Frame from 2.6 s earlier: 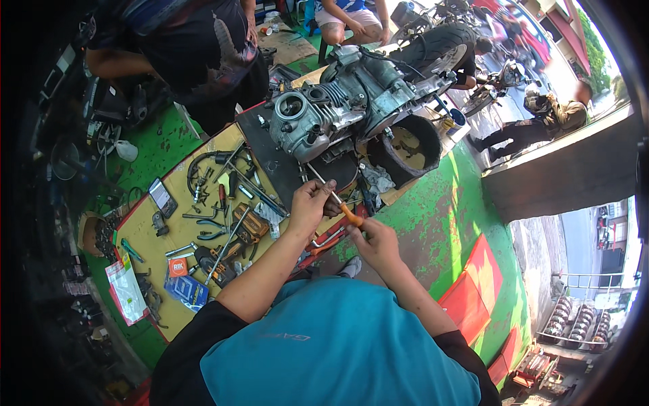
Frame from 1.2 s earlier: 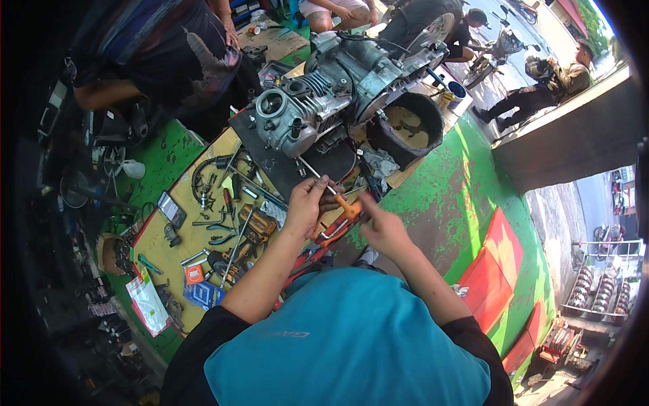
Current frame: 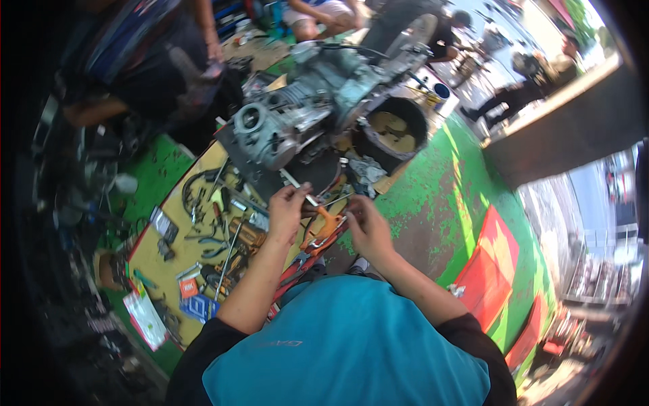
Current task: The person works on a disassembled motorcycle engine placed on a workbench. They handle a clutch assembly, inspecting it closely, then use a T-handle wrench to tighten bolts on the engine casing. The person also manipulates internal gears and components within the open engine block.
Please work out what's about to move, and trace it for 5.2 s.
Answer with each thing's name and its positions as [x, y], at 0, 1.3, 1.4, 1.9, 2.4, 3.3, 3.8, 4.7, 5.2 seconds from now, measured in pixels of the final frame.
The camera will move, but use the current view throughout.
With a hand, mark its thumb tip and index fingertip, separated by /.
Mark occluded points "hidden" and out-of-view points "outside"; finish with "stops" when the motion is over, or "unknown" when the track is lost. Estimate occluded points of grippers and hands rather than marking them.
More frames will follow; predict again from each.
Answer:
orange T-handle wrench: [320, 210] [317, 195] [322, 200] [312, 209] [298, 207] [288, 212] [279, 212] [298, 204] [292, 156]
left hand: [307, 184]/[310, 192] [310, 184]/[289, 166] [309, 184]/[290, 169] [290, 210]/[274, 204] [291, 220]/[288, 213] [280, 226]/[278, 224] [274, 223]/[271, 221] [288, 210]/[290, 199] [301, 192]/[305, 185]
right hand: [346, 208]/[346, 207] [323, 234]/[324, 217] [318, 235]/[327, 225] [311, 200]/[316, 203] [293, 179]/[298, 187] [280, 179]/[291, 186] [274, 180]/[278, 193] [296, 162]/[296, 159] [290, 158]/[302, 153]

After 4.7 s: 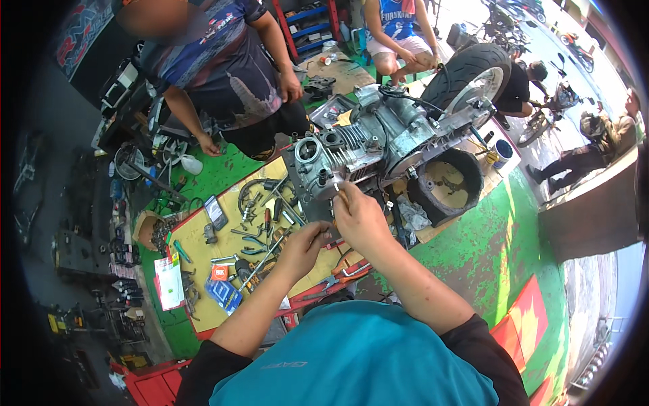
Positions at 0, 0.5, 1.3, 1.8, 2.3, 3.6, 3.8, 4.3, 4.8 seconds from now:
orange T-handle wrench: [335, 233] [339, 190] [324, 213] [321, 224] [339, 194] [321, 216] [314, 237] [305, 266] [333, 275]
left hand: [325, 236]/[330, 227] [343, 223]/[349, 217] [304, 226]/[306, 219] [256, 252]/[266, 218] [321, 243]/[311, 227] [317, 224]/[311, 223] [326, 231]/[325, 223] [293, 276]/[292, 266] [380, 277]/[371, 265]
right hand: [340, 198]/[343, 194] [336, 192]/[348, 190] [323, 173]/[319, 185] [332, 182]/[331, 191] [337, 189]/[348, 192] [324, 176]/[325, 183] [325, 190]/[331, 195] [433, 227]/[433, 226] [428, 193]/[423, 187]

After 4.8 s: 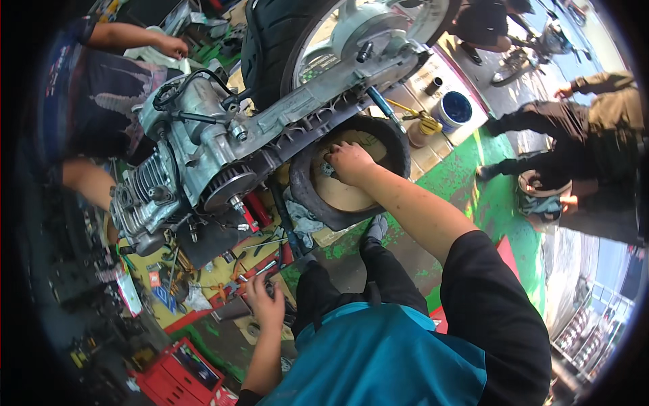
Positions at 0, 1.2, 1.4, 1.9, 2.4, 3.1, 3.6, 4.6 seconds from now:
small steel starter gear: [329, 167] [320, 166] [295, 154] [200, 108] [192, 106] [191, 110] [191, 111] [205, 103]
left hand: [277, 285]/[264, 274] [310, 198]/[315, 190] [296, 200]/[300, 195] [214, 164]/[195, 157] [195, 161]/[188, 153] [206, 165]/[191, 164] [205, 164]/[192, 163] [210, 164]/[200, 156]
right hand: [339, 172]/[334, 162] [328, 183]/[313, 166] [307, 179]/[289, 168] [231, 147]/[224, 129] [227, 141]/[221, 127] [229, 146]/[220, 131] [231, 147]/[219, 133] [232, 145]/[227, 121]

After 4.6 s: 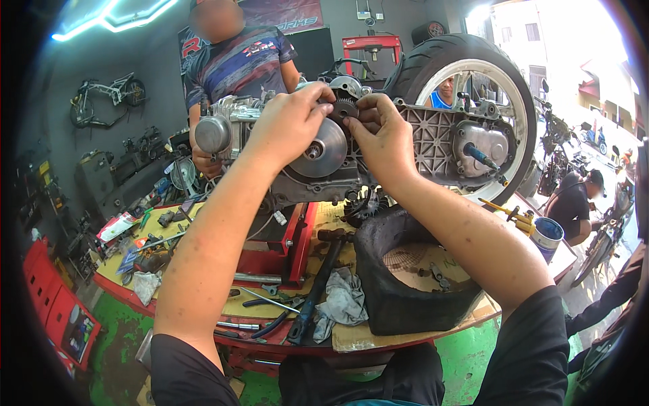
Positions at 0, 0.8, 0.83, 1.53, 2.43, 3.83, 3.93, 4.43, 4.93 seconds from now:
small steel starter gear: [344, 111] [356, 141] [356, 141] hidden hidden hidden hidden hidden hidden
left hand: [328, 107]/[325, 103] [306, 165]/[310, 139] [305, 163]/[310, 140] [309, 161]/[309, 137] [315, 159]/[309, 141] [319, 166]/[328, 111] [318, 167]/[331, 113] [316, 165]/[328, 105] [318, 151]/[316, 111]
right hand: [348, 120]/[357, 105] [336, 143]/[348, 140] [329, 145]/[346, 136] [325, 149]/[336, 150] [327, 146]/[337, 140] [323, 149]/[325, 143] [323, 149]/[326, 143] [327, 149]/[325, 141] [329, 147]/[327, 142]

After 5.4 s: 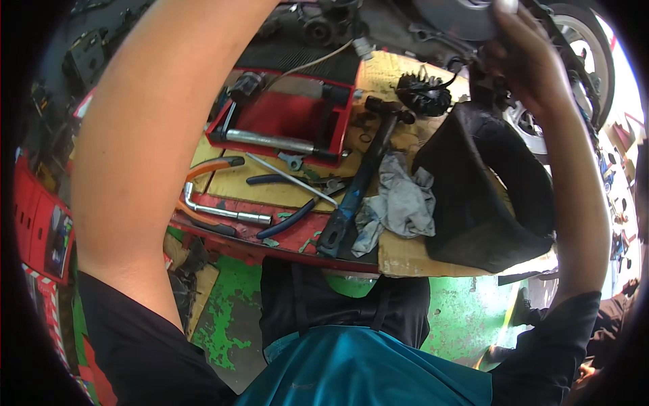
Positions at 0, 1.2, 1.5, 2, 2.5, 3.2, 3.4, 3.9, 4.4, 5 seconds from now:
small steel starter gear: hidden hidden hidden [520, 105] outside outside outside outside stops
round silver variator pulley: [461, 12] [301, 184] [296, 189] stops
left hand: outside [285, 214]/[310, 212] [264, 236]/[293, 231] [258, 213]/[271, 208] [495, 25]/outside outside outside outside stops
right hand: outside [456, 151]/[449, 113] [483, 133]/[476, 95] [528, 116]/[505, 85] outside outside [571, 7]/[567, 3] [559, 18]/[558, 14] [501, 27]/[497, 19] [463, 28]/outside

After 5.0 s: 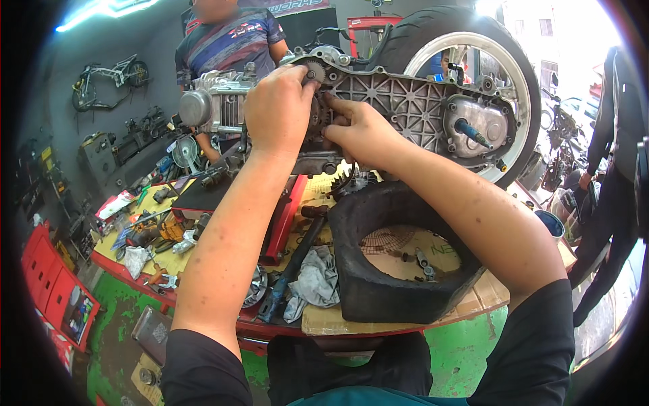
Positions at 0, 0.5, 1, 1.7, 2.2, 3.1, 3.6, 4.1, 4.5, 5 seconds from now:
small metal gear pin: hidden hidden hidden hidden hidden hidden hidden [431, 247] [332, 83] hidden
left hand: [315, 82]/[303, 68] [311, 83]/[299, 75] [311, 84]/[299, 77] [308, 85]/[298, 78] [301, 80]/[301, 68] [276, 69]/[276, 57] unknown
right hand: [327, 135]/[326, 103] [328, 142]/[326, 97] [332, 137]/[331, 96] [331, 143]/[329, 99] [325, 144]/[328, 95] [441, 249]/[438, 242] [434, 266]/[441, 259] [428, 261]/[436, 254] [338, 92]/[346, 87] [325, 71]/[339, 77]

